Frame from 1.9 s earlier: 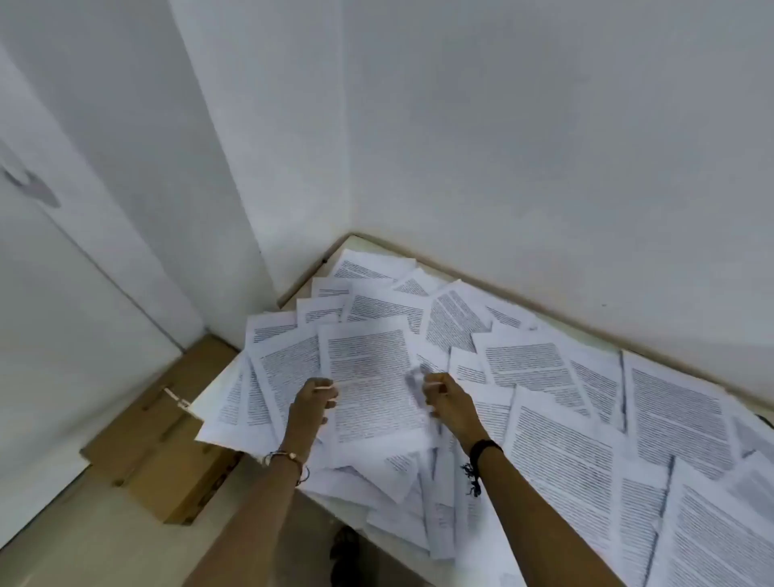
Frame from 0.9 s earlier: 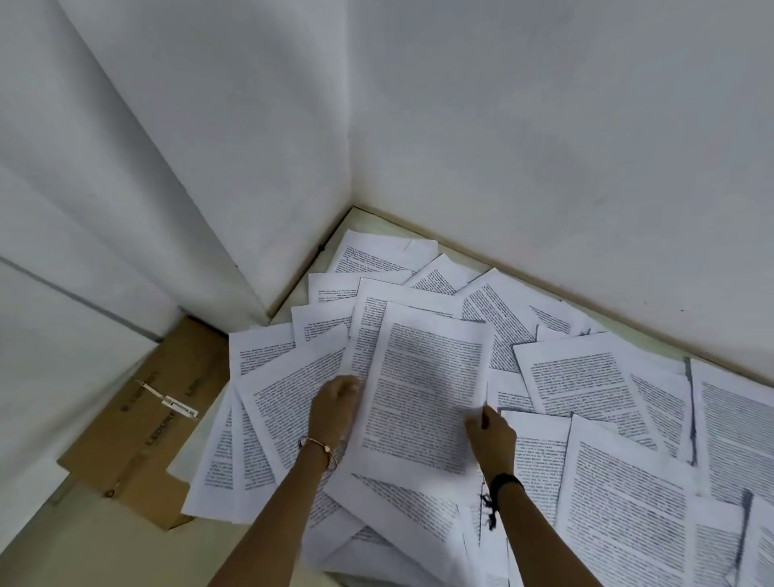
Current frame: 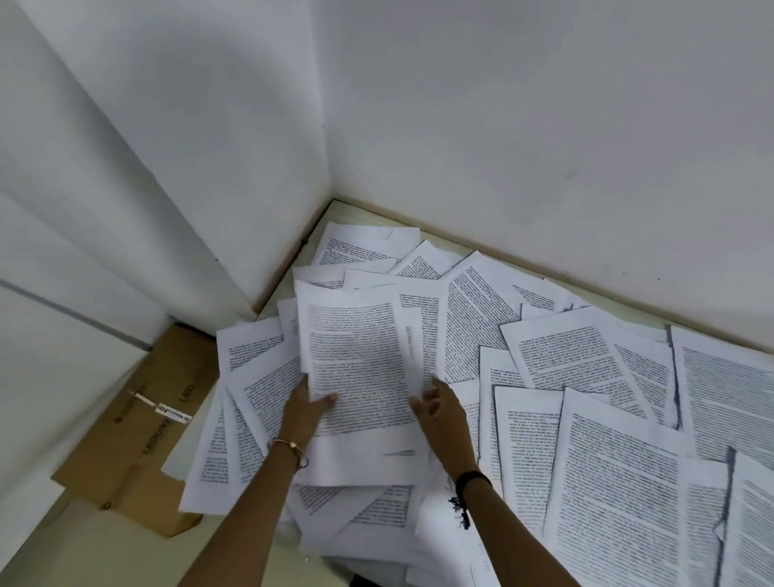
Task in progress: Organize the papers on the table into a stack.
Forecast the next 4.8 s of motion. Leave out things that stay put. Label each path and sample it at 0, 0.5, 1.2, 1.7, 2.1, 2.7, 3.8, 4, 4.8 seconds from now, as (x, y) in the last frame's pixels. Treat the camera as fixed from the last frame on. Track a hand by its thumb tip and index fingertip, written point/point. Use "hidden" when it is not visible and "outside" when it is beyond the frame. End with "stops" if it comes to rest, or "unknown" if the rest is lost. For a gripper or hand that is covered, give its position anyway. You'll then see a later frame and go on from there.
bunch of printed white papers: (360, 381) (371, 360) (337, 407) (304, 428) (299, 435) (284, 440) (326, 466) (295, 445) (359, 426)
left hand: (338, 399)/(330, 377) (339, 377)/(334, 372) (276, 414)/(266, 395) (249, 412)/(244, 418) (272, 423)/(259, 418) (246, 439)/(241, 442) (283, 468)/(267, 453) (266, 465)/(250, 450) (287, 432)/(269, 424)
right hand: (409, 400)/(426, 381) (403, 369)/(422, 345) (385, 402)/(404, 376) (363, 411)/(382, 366) (365, 421)/(386, 386) (373, 448)/(382, 399) (371, 467)/(386, 426) (380, 449)/(384, 436) (413, 432)/(425, 416)

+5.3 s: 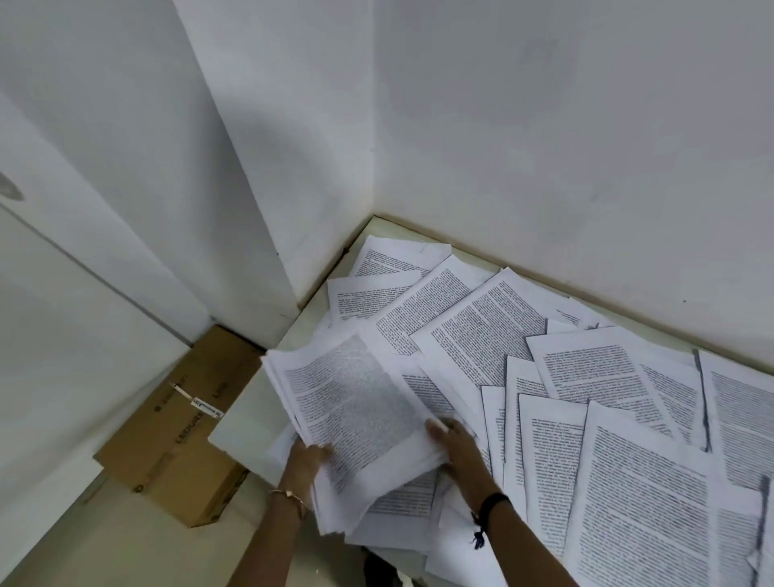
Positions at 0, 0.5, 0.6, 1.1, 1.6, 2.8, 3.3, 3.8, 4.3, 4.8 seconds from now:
bunch of printed white papers: (351, 418) (359, 444) (361, 444) (361, 439) (364, 399) (226, 452) (309, 438) (317, 437) (309, 433) (309, 433)
left hand: (336, 451)/(335, 431) (308, 403)/(288, 394) (306, 396)/(285, 395) (299, 379)/(279, 367) (317, 413)/(315, 412) (149, 515)/(137, 492) (260, 481)/(253, 466) (242, 454)/(249, 422) (358, 376)/(359, 374) (408, 377)/(412, 354)
right hand: (419, 427)/(424, 427) (397, 395)/(406, 372) (402, 387)/(408, 363) (391, 379)/(388, 349) (403, 402)/(415, 376) (352, 517)/(364, 448) (448, 408)/(439, 373) (424, 420)/(427, 378) (402, 428)/(414, 411) (480, 410)/(475, 359)

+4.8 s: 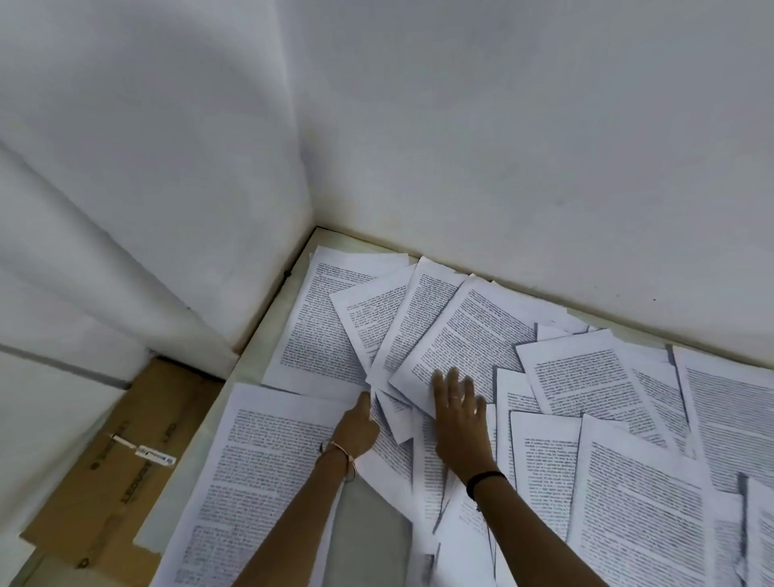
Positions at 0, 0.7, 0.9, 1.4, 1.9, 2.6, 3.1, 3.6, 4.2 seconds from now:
bunch of printed white papers: (462, 349) (440, 366) (439, 367) (368, 371) (366, 366) (357, 349) (357, 305) (359, 347) (407, 452)
left hand: (373, 423)/(375, 391) (418, 352)/(410, 340) (408, 337)/(403, 340) (346, 342)/(346, 333) (341, 325)/(341, 321) (344, 318)/(334, 312) (326, 266)/(320, 252) (326, 317)/(325, 297) (350, 412)/(348, 410)
right hand: (456, 446)/(446, 388) (442, 401)/(439, 370) (485, 370)/(504, 355) (424, 350)/(446, 329) (435, 341)/(440, 318) (414, 356)/(422, 329) (414, 397)/(425, 358) (465, 337)/(427, 344) (459, 424)/(449, 415)

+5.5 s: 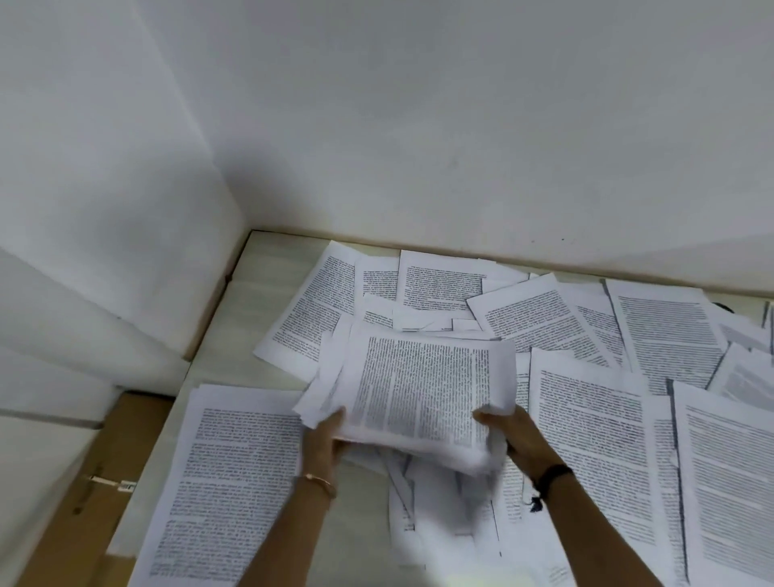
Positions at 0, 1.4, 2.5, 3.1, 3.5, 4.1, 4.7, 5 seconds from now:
bunch of printed white papers: (417, 390) (404, 369) (401, 418) (403, 404) (361, 395) (231, 498) (238, 492) (237, 462)
left hand: (350, 408)/(346, 400) (353, 396)/(349, 403) (350, 413)/(335, 387) (356, 359)/(337, 339) (303, 397)/(306, 377) (137, 513)/(144, 480) (172, 514)/(165, 475) (172, 485)/(153, 453)
right hand: (470, 420)/(479, 418) (465, 395)/(476, 381) (447, 366)/(456, 351) (445, 350)/(455, 331) (424, 391)/(417, 377) (289, 494)/(288, 482) (293, 494)/(290, 503) (298, 455)/(296, 456)

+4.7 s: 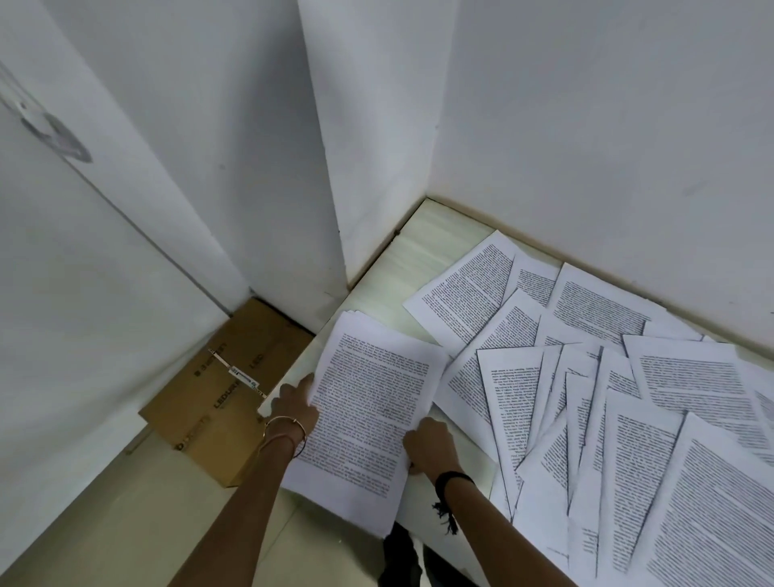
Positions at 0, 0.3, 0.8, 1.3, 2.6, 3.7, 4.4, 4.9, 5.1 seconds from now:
bunch of printed white papers: (360, 414) (366, 390) (354, 388) stops
bunch of printed white papers: (716, 514) (716, 514) (716, 514) (727, 537) (662, 467) (600, 442) (581, 482) (649, 502) (623, 496)
left hand: (316, 406)/(314, 374) (321, 383)/(312, 352) (490, 436)/(494, 429) (540, 430)/(523, 389) (625, 447)/(598, 403) (571, 417)/(546, 397) (551, 448)/(526, 422) (562, 443)/(548, 437) (578, 451)/(574, 453)
right hand: (414, 437)/(414, 443) (428, 406)/(425, 407) (553, 456)/(568, 441) (710, 551)/outside (709, 464)/(714, 454) (674, 448)/(666, 435) (635, 486)/(659, 465) (707, 523)/(707, 527) (678, 518)/(687, 517)

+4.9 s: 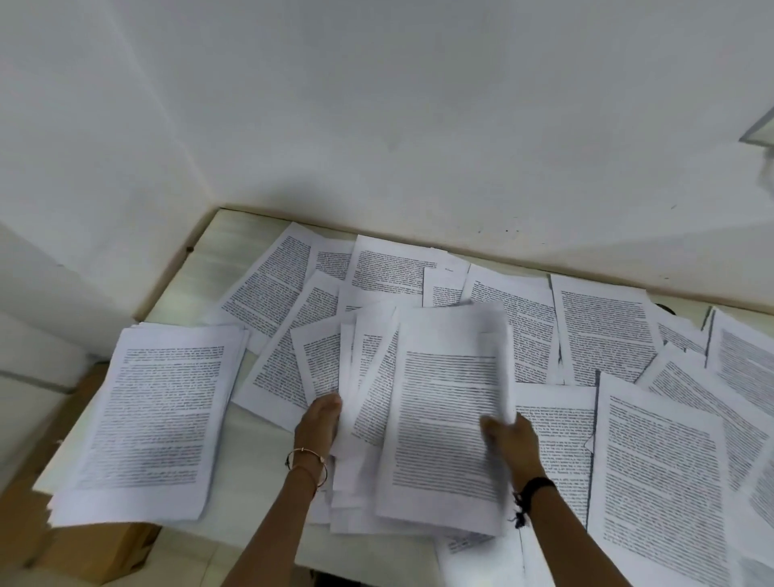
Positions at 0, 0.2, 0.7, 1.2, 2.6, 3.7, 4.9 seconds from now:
bunch of printed white papers: (445, 421) (430, 424) (428, 407) (341, 421) (375, 399) (333, 384) (322, 410)
left hand: (346, 398)/(345, 398) (364, 400)/(364, 403) (313, 381)/(313, 374) (281, 411)/(282, 409) (274, 382)/(275, 371) (290, 383)/(283, 368) (283, 364)/(266, 346)
right hand: (483, 421)/(488, 423) (463, 425)/(482, 422) (466, 416)/(469, 423) (387, 410)/(410, 389) (430, 413)/(435, 405) (377, 430)/(372, 424) (372, 345)/(381, 325)

